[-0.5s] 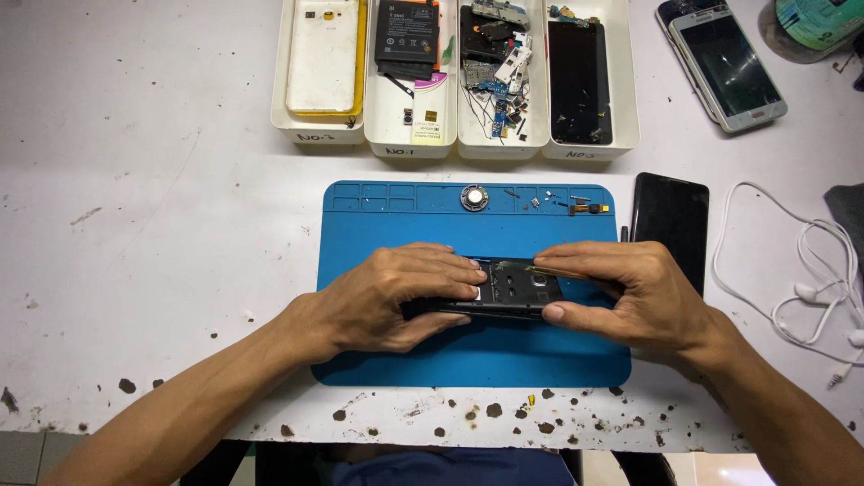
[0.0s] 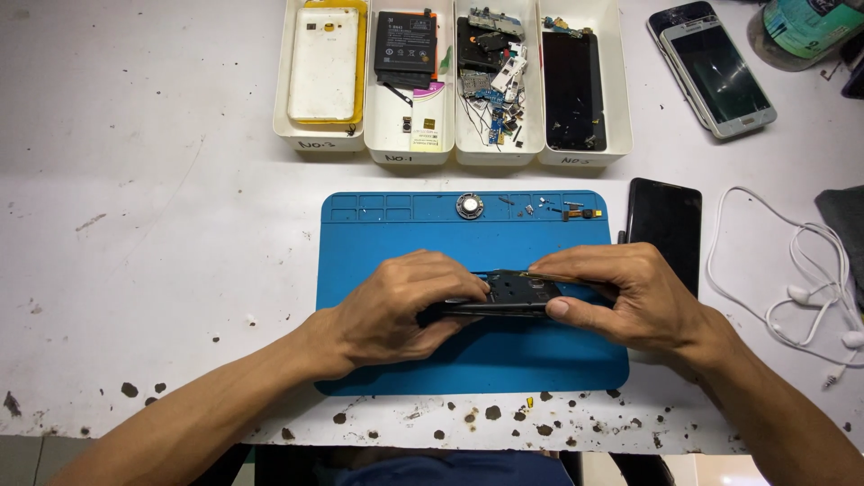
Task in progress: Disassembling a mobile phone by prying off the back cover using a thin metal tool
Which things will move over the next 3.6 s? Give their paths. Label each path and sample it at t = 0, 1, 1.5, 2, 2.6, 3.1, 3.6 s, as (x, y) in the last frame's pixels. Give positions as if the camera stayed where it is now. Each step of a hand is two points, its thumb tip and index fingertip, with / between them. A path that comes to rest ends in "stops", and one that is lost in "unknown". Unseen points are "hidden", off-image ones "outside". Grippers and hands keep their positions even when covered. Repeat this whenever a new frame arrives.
thin gold metal pry tool: (574, 279) (707, 323) (665, 337) (664, 337) (617, 399) (628, 399) (636, 388)
right hand: (546, 300)/(528, 275) (607, 348)/(595, 307) (558, 330)/(549, 313) (558, 328)/(557, 313) (539, 360)/(531, 338) (545, 353)/(536, 334) (546, 351)/(540, 337)

